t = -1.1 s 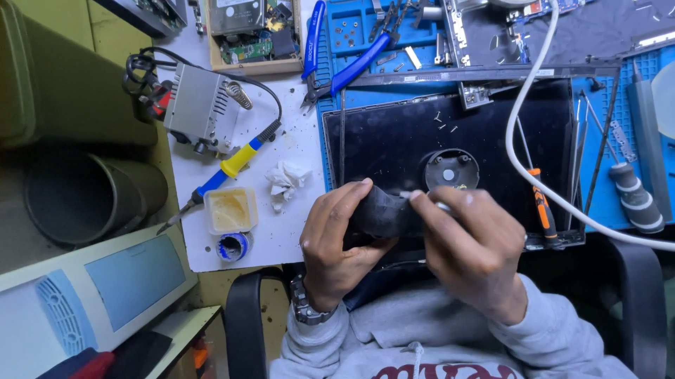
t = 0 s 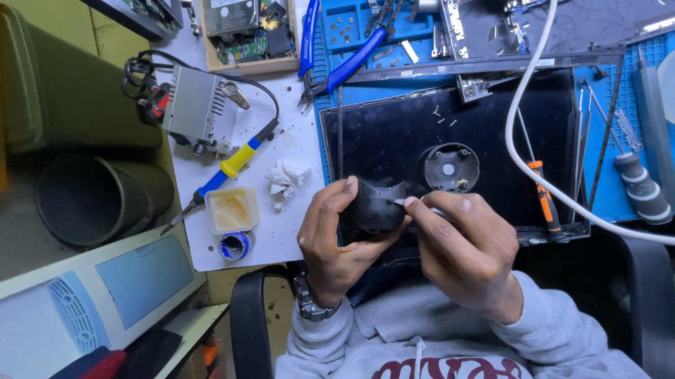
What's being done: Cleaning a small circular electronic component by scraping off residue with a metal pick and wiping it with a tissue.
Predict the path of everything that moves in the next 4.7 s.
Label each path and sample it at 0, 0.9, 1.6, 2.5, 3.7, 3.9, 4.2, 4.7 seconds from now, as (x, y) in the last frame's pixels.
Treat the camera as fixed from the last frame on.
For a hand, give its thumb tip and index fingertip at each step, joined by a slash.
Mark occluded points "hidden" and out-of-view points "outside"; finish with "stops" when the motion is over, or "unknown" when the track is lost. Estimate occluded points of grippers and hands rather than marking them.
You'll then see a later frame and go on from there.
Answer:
black round speaker housing: (378, 207) (377, 207) (378, 207) (380, 211) (388, 206) (384, 201) (377, 198) (399, 182)
small metal pick: (413, 205) (414, 204) (413, 203) (408, 206) (426, 190) (438, 212) (472, 222) (503, 238)
left hand: (405, 219)/(355, 190) (405, 219)/(356, 189) (407, 220)/(354, 192) (393, 218)/(362, 189) (390, 213)/(375, 182) (393, 217)/(373, 176) (399, 219)/(372, 179) (421, 212)/(403, 161)
right hand: (435, 203)/(411, 200) (429, 205)/(413, 200) (425, 205)/(414, 199) (433, 209)/(405, 203) (446, 189)/(429, 190) (453, 213)/(443, 212) (483, 225)/(480, 221) (509, 242)/(513, 236)

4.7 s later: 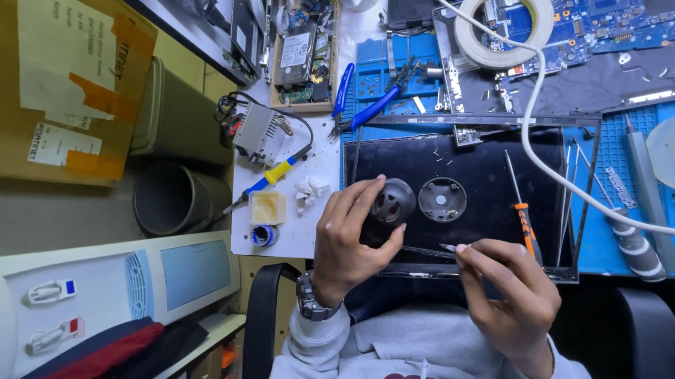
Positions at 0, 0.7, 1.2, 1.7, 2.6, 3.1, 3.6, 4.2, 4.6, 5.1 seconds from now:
small metal pick: (456, 249) (492, 248) (479, 250) (421, 254) (402, 247) (387, 257) (372, 261) (401, 260) (356, 279) (322, 214)
crumpled white tissue: (309, 193) (309, 193) (309, 193) (357, 218) (377, 239) (370, 246) (347, 246) (326, 204) stops
left hand: (399, 224)/(384, 180) (312, 203)/(304, 178) (316, 203)/(311, 175) (357, 230)/(341, 201) (384, 268)/(375, 225) (376, 271)/(356, 231) (353, 253)/(328, 251) (329, 204)/(294, 178) (366, 290)/(371, 261) (320, 226)/(329, 215)
right hand: (462, 255)/(460, 247) (498, 256)/(500, 239) (484, 256)/(485, 242) (433, 271)/(422, 242) (414, 264)/(407, 237) (400, 271)/(386, 252) (396, 273)/(373, 255) (414, 273)/(400, 252) (362, 279)/(359, 262) outside

